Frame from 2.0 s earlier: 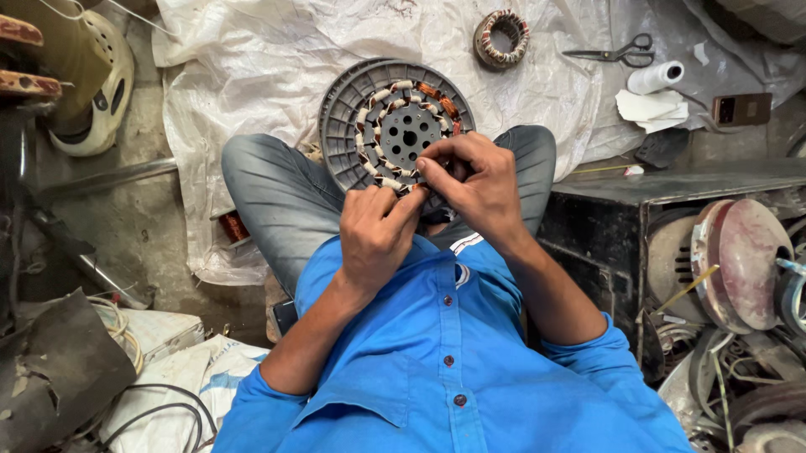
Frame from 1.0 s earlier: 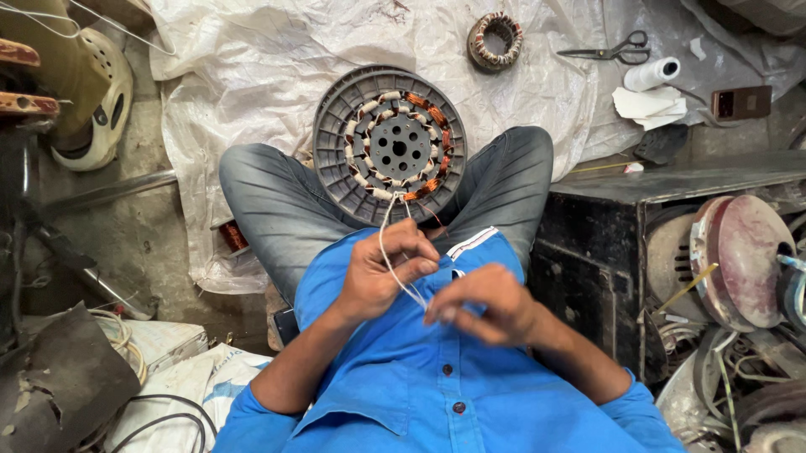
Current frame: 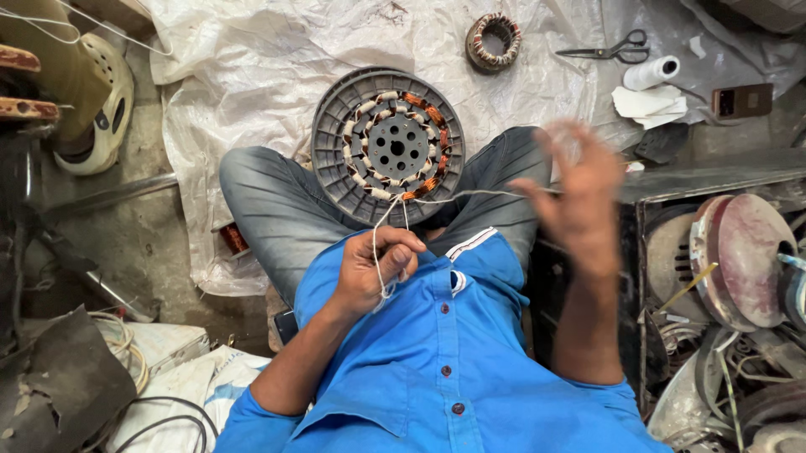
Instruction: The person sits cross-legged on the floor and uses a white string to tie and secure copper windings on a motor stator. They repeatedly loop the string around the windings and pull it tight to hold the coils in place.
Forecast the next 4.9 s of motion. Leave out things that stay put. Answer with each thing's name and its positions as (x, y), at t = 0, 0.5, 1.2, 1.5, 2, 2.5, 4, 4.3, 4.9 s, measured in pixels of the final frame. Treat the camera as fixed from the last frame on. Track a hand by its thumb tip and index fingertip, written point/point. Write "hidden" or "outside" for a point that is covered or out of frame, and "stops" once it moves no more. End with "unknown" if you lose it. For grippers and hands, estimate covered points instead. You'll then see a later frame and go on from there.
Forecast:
white string: (377, 242) (372, 243) (385, 239) (391, 198) (420, 166) (395, 152) (404, 159) (406, 158) (423, 290)
left hand: (403, 252)/(419, 248) (399, 254)/(414, 250) (401, 248)/(417, 250) (355, 155)/(363, 139) (396, 214)/(387, 195) (398, 207)/(387, 188) (399, 210)/(395, 194) stops
right hand: (511, 187)/(541, 145) (495, 195)/(492, 184) (410, 227)/(406, 216) (409, 229)/(415, 222) (412, 225)/(420, 217) (394, 187)/(399, 179) (424, 187)/(440, 176) (428, 206)/(436, 194) (420, 255)/(430, 235)

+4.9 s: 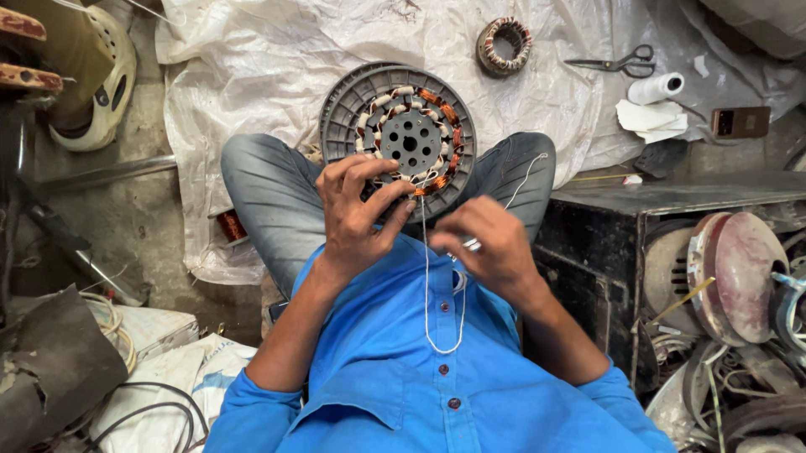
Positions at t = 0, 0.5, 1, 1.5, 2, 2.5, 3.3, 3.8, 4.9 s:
white string: (427, 289) (400, 246) (404, 251) (403, 248) (406, 249) (432, 294) (428, 305) stops
left hand: (411, 205)/(407, 191) (409, 206)/(407, 191) (406, 204)/(405, 188) (400, 202)/(403, 187) (403, 206)/(400, 194) (417, 245)/(430, 234) (444, 271)/(448, 259) (429, 251)/(431, 232) (408, 240)/(409, 247)
right hand: (426, 255)/(437, 235) (401, 273)/(404, 265) (406, 286)/(402, 289) (401, 288)/(399, 286) (403, 292)/(400, 291) (456, 270)/(455, 262) (498, 163)/(495, 153) (532, 178)/(527, 174) (448, 211)/(454, 206)

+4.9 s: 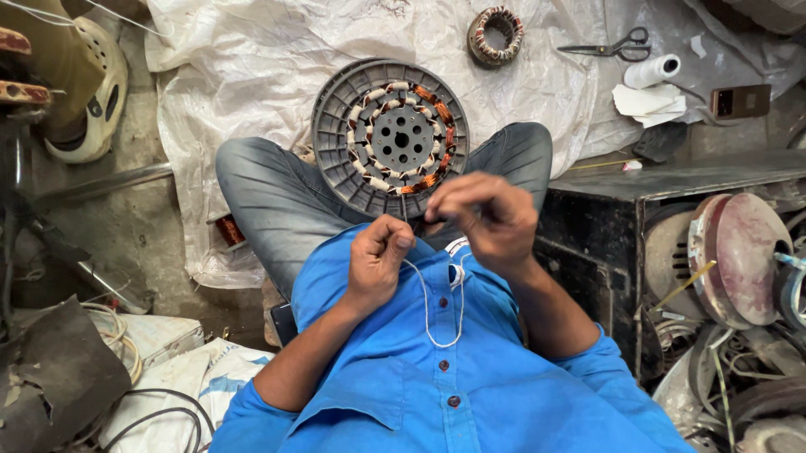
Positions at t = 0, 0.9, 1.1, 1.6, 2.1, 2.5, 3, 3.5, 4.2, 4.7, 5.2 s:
white string: (427, 305) (418, 313) (418, 313) (427, 307) (378, 272) (371, 298) (379, 257) (364, 243) (408, 195) (376, 203) (380, 165)
left hand: (407, 235)/(408, 242) (413, 236)/(404, 232) (411, 217)/(399, 202) (412, 211)/(408, 204) (435, 258)/(433, 246) (424, 263)/(424, 251) (412, 257)/(417, 242) (398, 270)/(426, 256) (386, 240)/(418, 255) (385, 219)/(412, 239) (326, 88)/(320, 90)
right hand: (444, 205)/(450, 198) (419, 164)/(425, 160) (409, 165)/(411, 153) (412, 168)/(416, 150) (413, 329)/(419, 306) (418, 227)/(411, 214) (582, 174)/(573, 180) (442, 204)/(461, 179) (653, 155)/(661, 157) (412, 218)/(406, 207) (411, 218)/(416, 210)

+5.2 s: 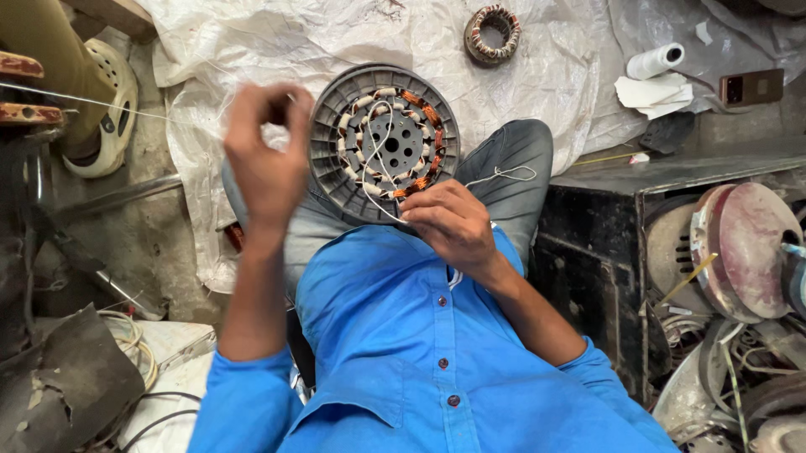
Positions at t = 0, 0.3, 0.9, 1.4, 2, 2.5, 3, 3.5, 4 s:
white string: (371, 170) (374, 163) (373, 163) (373, 169) (375, 162) (375, 160) (383, 163) (407, 220) (394, 245)
left hand: (314, 98)/(309, 100) (380, 203)/(364, 186) (375, 195)/(364, 183) (384, 207)/(363, 184) (394, 214)/(387, 202) (396, 203)/(391, 185) stops
right hand: (405, 220)/(408, 213) (396, 214)/(399, 207) (401, 188)/(403, 182) (391, 185)/(394, 179) (388, 160)/(398, 153) (384, 153)/(392, 146) (420, 207)/(431, 190) (447, 321)/(450, 302) (402, 287)/(404, 281)

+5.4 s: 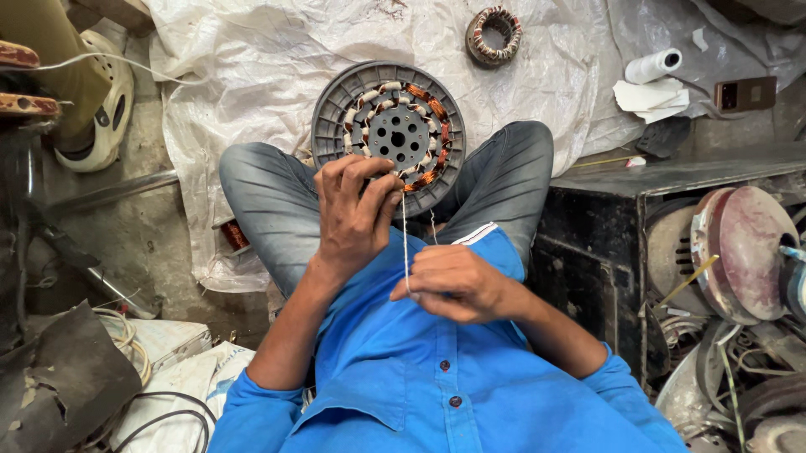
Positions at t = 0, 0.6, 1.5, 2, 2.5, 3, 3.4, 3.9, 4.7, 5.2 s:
white string: (405, 249) (459, 254) (467, 234) (556, 200) (402, 213) (508, 226) (398, 212) (397, 212) (398, 208) (387, 211)
left hand: (401, 192)/(397, 181) (442, 272)/(448, 261) (446, 265)/(451, 256) (458, 291)/(457, 248) (445, 261)/(438, 260) (459, 271)/(450, 259) (439, 271)/(432, 230) (432, 252)/(429, 247) (402, 234)/(403, 224) (411, 242)/(407, 235)
right hand: (416, 300)/(400, 294) (493, 209)/(484, 199) (526, 226)/(512, 180) (777, 107)/(783, 91) (454, 278)/(429, 225) (653, 136)/(662, 105) (456, 250)/(440, 249) (449, 250)/(446, 228) (426, 171)/(432, 164) (419, 166)/(426, 161)

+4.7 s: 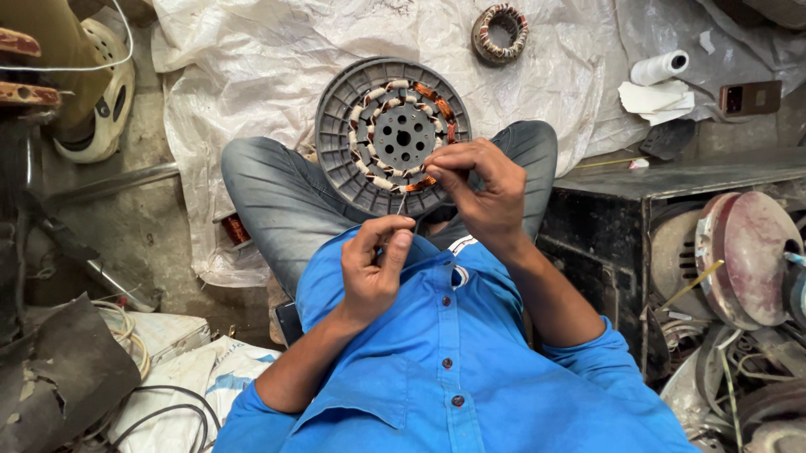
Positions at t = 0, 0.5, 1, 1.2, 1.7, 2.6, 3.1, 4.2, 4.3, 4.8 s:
white string: (402, 208) (391, 211) (391, 212) (393, 214) (399, 191) (369, 231) (411, 194) (407, 204) (416, 174) (407, 136)
left hand: (406, 234)/(407, 224) (415, 242)/(412, 236) (420, 242)/(414, 234) (425, 247)/(420, 238) (412, 208)/(413, 192) (414, 267)/(414, 255) (346, 243)/(403, 233) (288, 120)/(295, 109) (269, 48)/(250, 64) (396, 199)/(390, 180)
right hand: (431, 170)/(438, 163) (424, 165)/(432, 160) (431, 164)/(438, 162) (423, 166)/(430, 162) (414, 161)/(414, 145) (474, 237)/(458, 234) (663, 165)/(597, 175) (413, 223)/(421, 217) (414, 220)/(423, 215) (405, 182)/(411, 172)

